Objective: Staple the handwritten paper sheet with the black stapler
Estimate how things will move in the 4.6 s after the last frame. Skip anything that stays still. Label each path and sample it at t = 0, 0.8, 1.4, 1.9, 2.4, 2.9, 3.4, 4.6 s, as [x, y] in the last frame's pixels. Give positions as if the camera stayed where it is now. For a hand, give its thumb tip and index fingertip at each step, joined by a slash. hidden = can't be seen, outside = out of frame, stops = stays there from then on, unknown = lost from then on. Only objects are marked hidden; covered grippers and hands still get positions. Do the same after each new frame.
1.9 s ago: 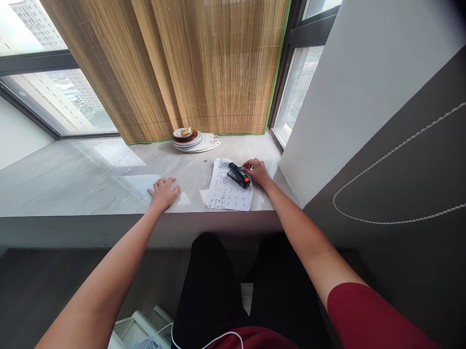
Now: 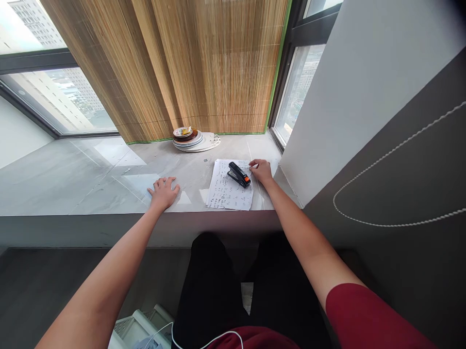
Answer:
black stapler: [239, 174] [240, 174] [270, 176] [267, 180] [262, 180] [262, 179] [262, 180] [231, 176]
left hand: [177, 185]/[175, 179] [177, 184]/[175, 179] [215, 191]/[219, 186] [250, 198]/[257, 187] [252, 201]/[259, 190] [252, 201]/[258, 190] [253, 201]/[258, 189] [218, 180]/[223, 179]
right hand: [251, 168]/[249, 165] [241, 181]/[239, 169] [272, 181]/[268, 168] [268, 184]/[263, 172] [268, 182]/[255, 173] [270, 183]/[256, 174] [270, 185]/[254, 176] [236, 180]/[234, 173]

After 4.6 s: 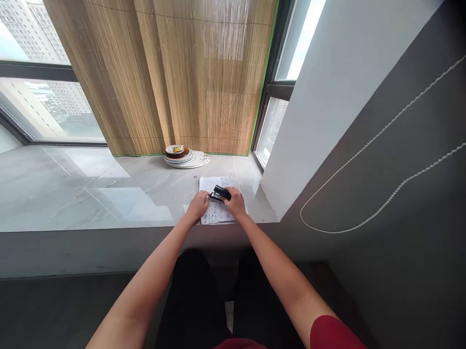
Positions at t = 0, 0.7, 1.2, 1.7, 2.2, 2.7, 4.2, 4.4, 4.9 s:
black stapler: [221, 194] [226, 197] [220, 193] [209, 192] [227, 199] stops
long strip of staples: hidden hidden hidden hidden [200, 193] [200, 194] [195, 179] [197, 179] [202, 180]
small piece of staples: hidden hidden hidden hidden hidden [231, 186] [238, 177] stops
left hand: [208, 197]/[213, 196] [206, 191]/[209, 193] [194, 189]/[199, 188] [189, 192]/[193, 187] [204, 194]/[203, 190] [203, 192]/[196, 204] [198, 182]/[199, 181] [198, 183]/[201, 180] [201, 184]/[206, 181]
right hand: [224, 198]/[223, 191] [238, 194]/[232, 191] [224, 197]/[221, 192] [214, 197]/[206, 193] [209, 198]/[205, 193] [230, 187]/[229, 187] [237, 184]/[236, 180] stops

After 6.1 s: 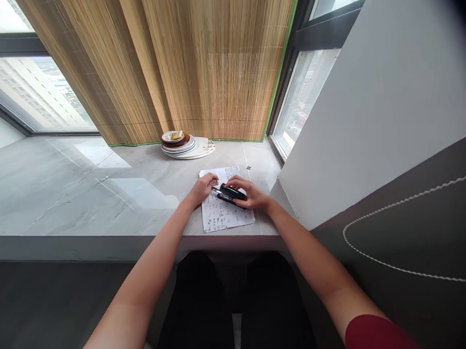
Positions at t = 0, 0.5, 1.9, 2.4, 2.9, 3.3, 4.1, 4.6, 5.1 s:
black stapler: [232, 194] [234, 187] [237, 185] [240, 183] [232, 189] [226, 189] [227, 194] stops
handwritten paper sheet: [226, 202] [226, 202] [226, 202] [226, 202] [226, 202] [226, 202] [247, 203] [183, 204] [216, 202]
left hand: [216, 181]/[219, 183] [221, 188]/[221, 186] [222, 189]/[223, 187] [220, 185]/[220, 183] [223, 190]/[219, 183] [206, 174]/[203, 176] [148, 193]/[144, 188] stops
right hand: [233, 202]/[225, 189] [234, 190]/[229, 182] [233, 190]/[232, 180] [238, 185]/[238, 176] [231, 193]/[230, 184] [221, 191]/[222, 182] [240, 175]/[241, 168] [177, 175]/[181, 165] [207, 177]/[211, 166]

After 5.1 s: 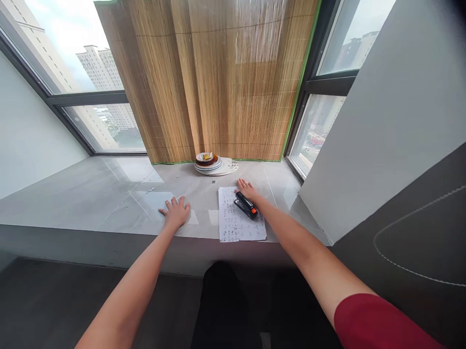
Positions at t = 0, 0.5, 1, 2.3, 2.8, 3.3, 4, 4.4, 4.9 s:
black stapler: [245, 205] [245, 205] [245, 205] [245, 205] [245, 205] [245, 205] [245, 205] [245, 205] [275, 201]
handwritten paper sheet: [240, 214] [251, 216] stops
left hand: [187, 204]/[182, 198] [207, 203]/[211, 198] [231, 209]/[235, 201] stops
right hand: [234, 191]/[236, 182] [244, 191]/[245, 184] [250, 196]/[246, 188] [267, 203]/[262, 202] [258, 198]/[257, 194] [266, 192]/[265, 186] [260, 199]/[255, 197] [260, 195]/[258, 196] [278, 207]/[275, 198]

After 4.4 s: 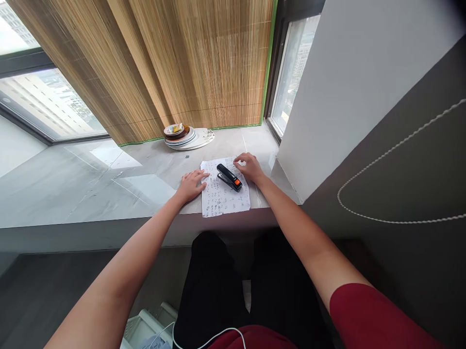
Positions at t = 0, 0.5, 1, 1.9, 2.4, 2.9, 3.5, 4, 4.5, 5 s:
black stapler: [229, 176] [248, 170] [258, 177] [252, 177] [251, 178] [251, 178] [251, 178] [252, 177] [253, 174] [245, 172]
left hand: [205, 183]/[209, 176] [206, 183]/[210, 176] [221, 191]/[224, 185] [242, 200]/[250, 188] [242, 200]/[250, 188] [242, 199]/[250, 187] [242, 200]/[249, 188] [241, 200]/[248, 188] [239, 196]/[245, 184] [220, 180]/[226, 172]
right hand: [234, 164]/[232, 166] [251, 175]/[247, 166] [262, 180]/[255, 170] [256, 178]/[246, 172] [254, 179]/[245, 173] [254, 179]/[245, 173] [256, 180]/[244, 174] [257, 179]/[246, 171] [258, 177]/[256, 168] [249, 174]/[249, 166]

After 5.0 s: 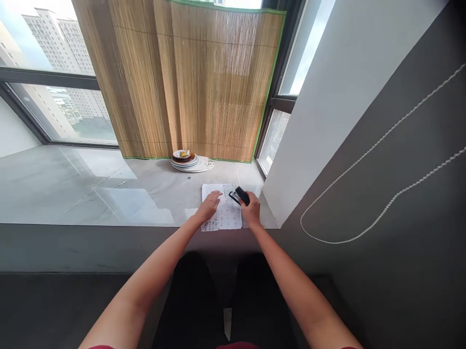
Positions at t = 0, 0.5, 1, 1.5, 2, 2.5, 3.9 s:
black stapler: [240, 197] [221, 203] [220, 203] [210, 196] [216, 199] [223, 204] [223, 204]
left hand: [218, 201]/[223, 195] [204, 198]/[209, 198] [200, 193]/[205, 196] [189, 192]/[197, 192] [184, 193]/[194, 192] [182, 191]/[197, 194] [198, 193]/[201, 200]
right hand: [242, 199]/[242, 193] [225, 205]/[226, 196] [230, 202]/[229, 199] [217, 201]/[209, 196] [218, 200]/[217, 196] [194, 202]/[190, 203] [242, 193]/[240, 192]

